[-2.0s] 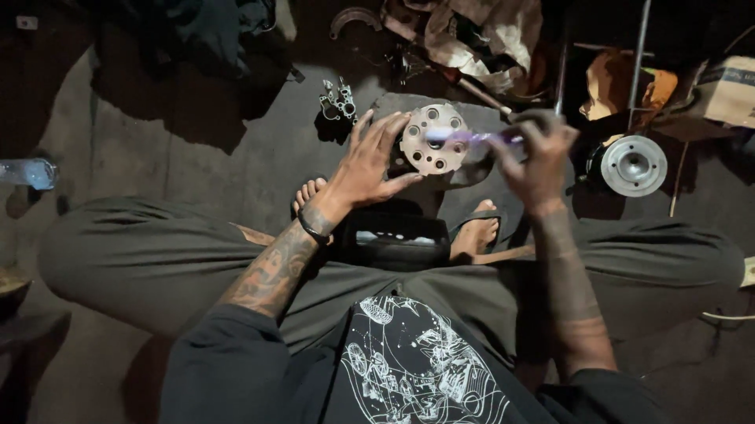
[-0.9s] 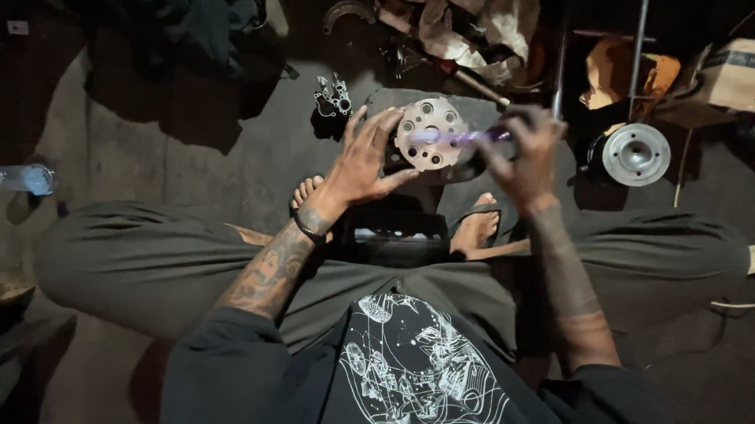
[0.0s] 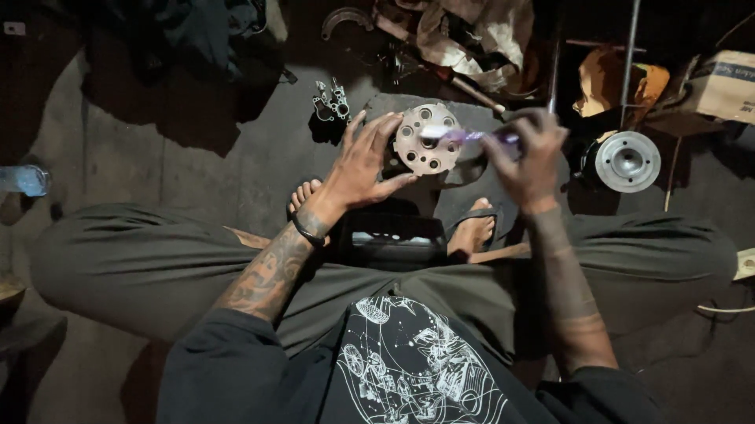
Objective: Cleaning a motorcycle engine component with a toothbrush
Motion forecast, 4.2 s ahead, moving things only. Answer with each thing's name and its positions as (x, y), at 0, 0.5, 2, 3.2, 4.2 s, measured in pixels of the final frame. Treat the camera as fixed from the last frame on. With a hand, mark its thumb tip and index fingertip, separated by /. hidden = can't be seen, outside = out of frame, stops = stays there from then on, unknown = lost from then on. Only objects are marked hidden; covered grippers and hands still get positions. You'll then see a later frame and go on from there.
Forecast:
purple toothbrush: (471, 137) (437, 159) (452, 147) (472, 121) (465, 116)
right hand: (480, 139)/(502, 139) (456, 155)/(478, 154) (466, 148)/(486, 146) (482, 130)/(496, 132) (483, 129)/(488, 126)

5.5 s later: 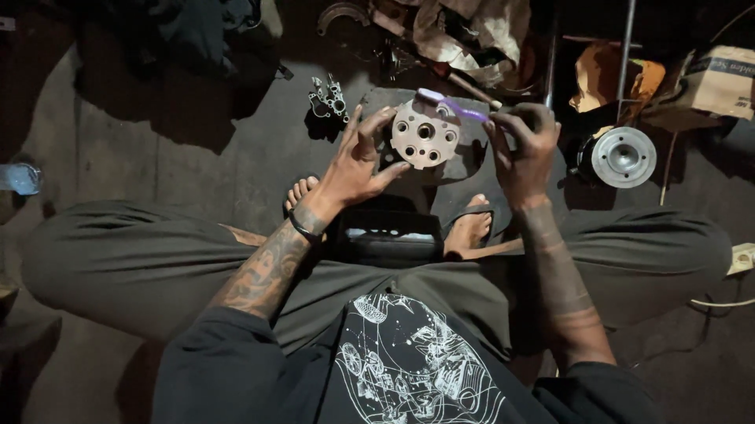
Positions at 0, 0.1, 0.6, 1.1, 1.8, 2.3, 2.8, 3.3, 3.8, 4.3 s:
purple toothbrush: (465, 111) (450, 121) (454, 115) (439, 125) (434, 125) (461, 109) (437, 136) (470, 113) (442, 157) (470, 151)
left hand: (410, 166)/(390, 115) (408, 166)/(389, 113) (406, 166)/(389, 113) (407, 166)/(388, 114) (421, 182)/(384, 106) (424, 177)/(384, 106) (419, 172)/(395, 108) (416, 171)/(396, 107) (400, 165)/(388, 106) (387, 161)/(364, 90)
right hand: (484, 123)/(487, 121) (475, 130)/(479, 127) (474, 129)/(480, 127) (467, 130)/(472, 127) (459, 134)/(466, 129) (480, 121)/(489, 118) (466, 138)/(473, 135) (488, 123)/(495, 120) (476, 157)/(486, 151) (492, 162)/(506, 154)

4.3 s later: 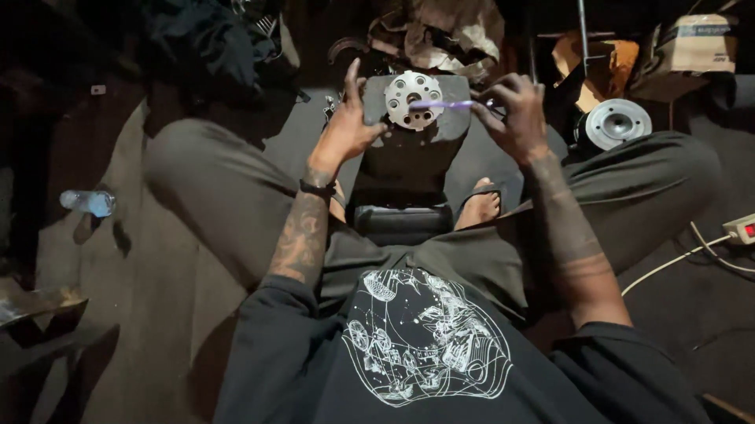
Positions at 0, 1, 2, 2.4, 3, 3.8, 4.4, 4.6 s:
purple toothbrush: (451, 105) (447, 95) (456, 84) (443, 93) (460, 82) (456, 85) (444, 90) (439, 108)
round metal engine part with holes: (414, 100) (416, 58) (417, 108) (418, 105) (415, 105) stops
left hand: (384, 128)/(355, 62) (449, 81)/(408, 37) (408, 138)/(410, 73) (409, 139)/(403, 73) (409, 138)/(401, 70) stops
right hand: (471, 110)/(482, 101) (464, 98)/(472, 94) (477, 89)/(485, 81) (459, 96)/(468, 86) (474, 90)/(483, 83) (470, 89)/(482, 84) (461, 98)/(470, 84) (459, 105)/(465, 95)

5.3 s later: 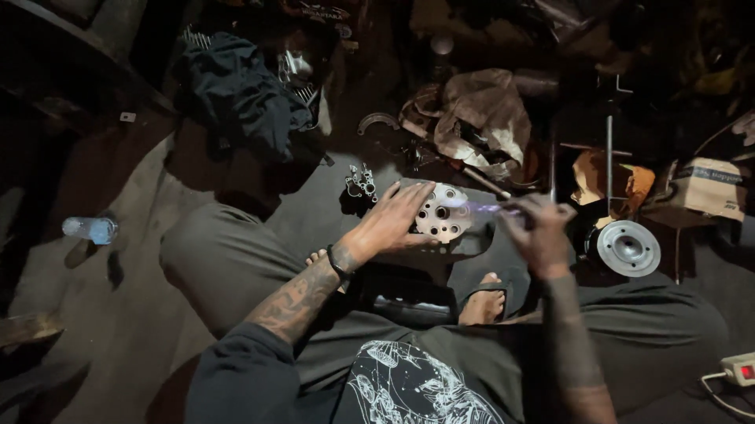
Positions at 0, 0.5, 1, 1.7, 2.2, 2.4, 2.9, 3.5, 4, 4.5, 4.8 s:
purple toothbrush: (484, 207) (449, 227) (496, 201) (492, 208) (490, 211) (491, 207) (496, 218) (497, 207) (475, 236) (496, 221) (499, 215)
right hand: (499, 214)/(504, 208) (474, 226)/(481, 221) (508, 211)/(516, 207) (505, 218)/(510, 209) (507, 223)/(509, 212) (512, 225)/(511, 211) (511, 221)/(511, 210) (513, 216)/(514, 210) (493, 239)/(497, 231) (508, 228)/(511, 220) (511, 223)/(512, 217)

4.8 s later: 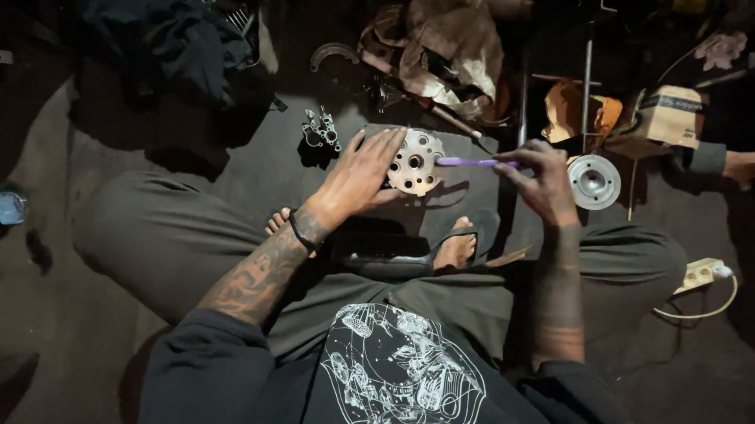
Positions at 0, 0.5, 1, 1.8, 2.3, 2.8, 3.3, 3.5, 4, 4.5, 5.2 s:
purple toothbrush: (479, 163) (444, 190) (483, 168) (454, 175) (478, 150) (444, 166) (469, 148) (436, 167) (467, 150) (462, 151) (446, 150)
right hand: (491, 172)/(492, 165) (470, 189)/(473, 183) (494, 176)/(498, 169) (482, 177)/(484, 170) (492, 161)/(495, 154) (468, 170)/(472, 163) (482, 157)/(486, 149) (463, 171)/(466, 164) (486, 159)/(489, 150) (478, 162)/(479, 154) (463, 162)/(464, 154)

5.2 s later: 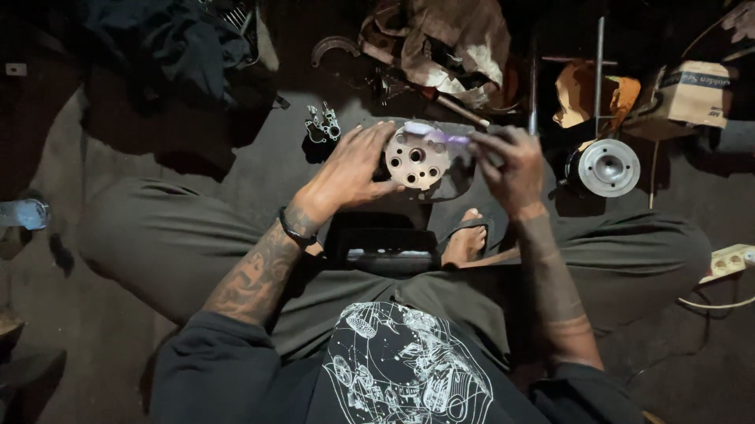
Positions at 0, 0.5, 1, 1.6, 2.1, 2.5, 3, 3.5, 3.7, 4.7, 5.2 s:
purple toothbrush: (448, 138) (441, 139) (458, 134) (458, 137) (434, 160) (429, 165) (462, 137) (438, 158) (463, 140) (429, 166) (454, 139)
right hand: (467, 149)/(467, 141) (467, 148)/(466, 138) (475, 146)/(475, 137) (475, 147)/(478, 140) (462, 160)/(464, 153) (456, 165)/(460, 159) (479, 148)/(482, 142) (464, 160)/(466, 152) (480, 149)/(481, 141) (452, 172)/(453, 164) (482, 148)/(495, 137)

